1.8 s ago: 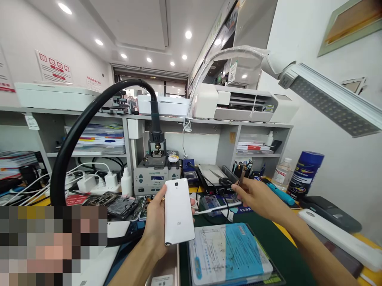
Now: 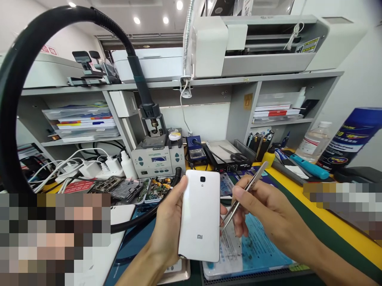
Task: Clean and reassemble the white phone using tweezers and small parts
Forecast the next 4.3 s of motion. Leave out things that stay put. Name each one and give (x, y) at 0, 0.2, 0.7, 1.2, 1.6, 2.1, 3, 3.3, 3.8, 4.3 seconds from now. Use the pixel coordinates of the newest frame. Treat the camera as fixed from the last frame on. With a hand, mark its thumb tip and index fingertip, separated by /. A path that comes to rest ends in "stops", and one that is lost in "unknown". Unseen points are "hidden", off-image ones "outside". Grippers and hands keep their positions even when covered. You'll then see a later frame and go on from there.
white Mi phone with chipped corner: (201, 214) (201, 214) (198, 212) (195, 209) stops
metal tweezers: (245, 193) (243, 193) (239, 194) (235, 194) (234, 195) (237, 195) (244, 190) (243, 191) (239, 192) (241, 192)
left hand: (188, 178)/(219, 189) (188, 177)/(219, 190) (185, 176)/(215, 186) (181, 174)/(209, 179) stops
right hand: (234, 188)/(237, 204) (233, 188)/(237, 205) (229, 187)/(232, 201) (226, 183)/(229, 203) (224, 184)/(228, 204) (228, 186)/(230, 207) (237, 180)/(234, 200) (234, 180)/(232, 201) (231, 182)/(231, 202) (229, 185)/(231, 201)

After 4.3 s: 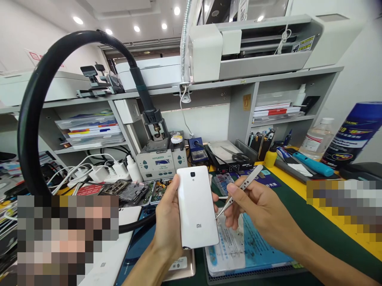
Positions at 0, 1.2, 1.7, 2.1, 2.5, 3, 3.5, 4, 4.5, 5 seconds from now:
white Mi phone with chipped corner: (196, 206) (204, 218) (209, 219) (209, 218) (209, 219) (208, 219) (208, 218) (208, 218) (206, 217) (204, 216)
metal tweezers: (239, 191) (231, 193) (234, 193) (232, 194) (232, 195) (230, 195) (229, 196) (227, 197) (226, 200) (237, 194)
left hand: (181, 176)/(209, 181) (200, 180)/(221, 191) (204, 180)/(226, 191) (204, 181)/(225, 192) (204, 181)/(225, 193) (204, 182)/(224, 197) (203, 182)/(223, 198) (204, 181)/(225, 198) (203, 181)/(222, 194) (197, 177)/(221, 188)
right hand: (228, 185)/(231, 200) (220, 190)/(227, 201) (222, 190)/(230, 200) (220, 191)/(228, 202) (220, 194)/(227, 205) (217, 195)/(226, 206) (216, 199)/(225, 209) (215, 200)/(223, 210) (213, 203)/(224, 214) (227, 191)/(233, 203)

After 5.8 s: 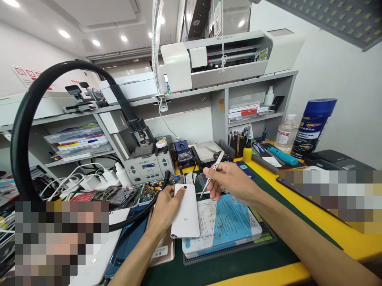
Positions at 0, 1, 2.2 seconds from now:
white Mi phone with chipped corner: (186, 211) (195, 229) (195, 229)
left hand: (186, 187)/(183, 193) (183, 183)/(197, 195) (192, 198)/(199, 205)

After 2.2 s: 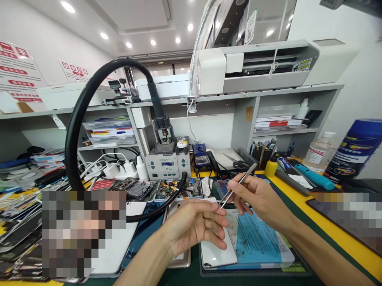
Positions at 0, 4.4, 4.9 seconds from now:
metal tweezers: (238, 185) outside outside
left hand: (218, 205)/(227, 215) (225, 261)/(238, 247) (249, 276)/(246, 233)
right hand: (228, 184)/(231, 193) outside unknown

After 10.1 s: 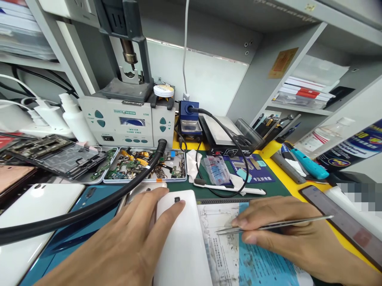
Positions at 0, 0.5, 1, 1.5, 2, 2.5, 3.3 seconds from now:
metal tweezers: (276, 225) (273, 233) (276, 239) (285, 209) (303, 202) (301, 210) (369, 196)
right hand: (244, 238)/(240, 229) (238, 248)/(235, 239) (238, 253)/(232, 242) (252, 218)/(251, 218) (281, 206)/(267, 207) (283, 221)/(268, 218) (346, 204)/(301, 192)

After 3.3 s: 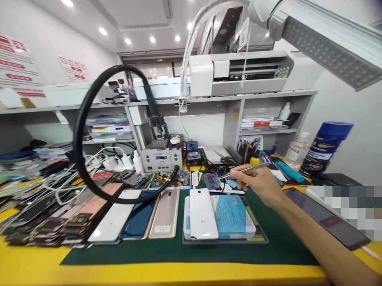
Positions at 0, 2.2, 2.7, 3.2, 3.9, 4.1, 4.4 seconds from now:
metal tweezers: (246, 170) hidden (259, 174) (238, 185) (239, 185) stops

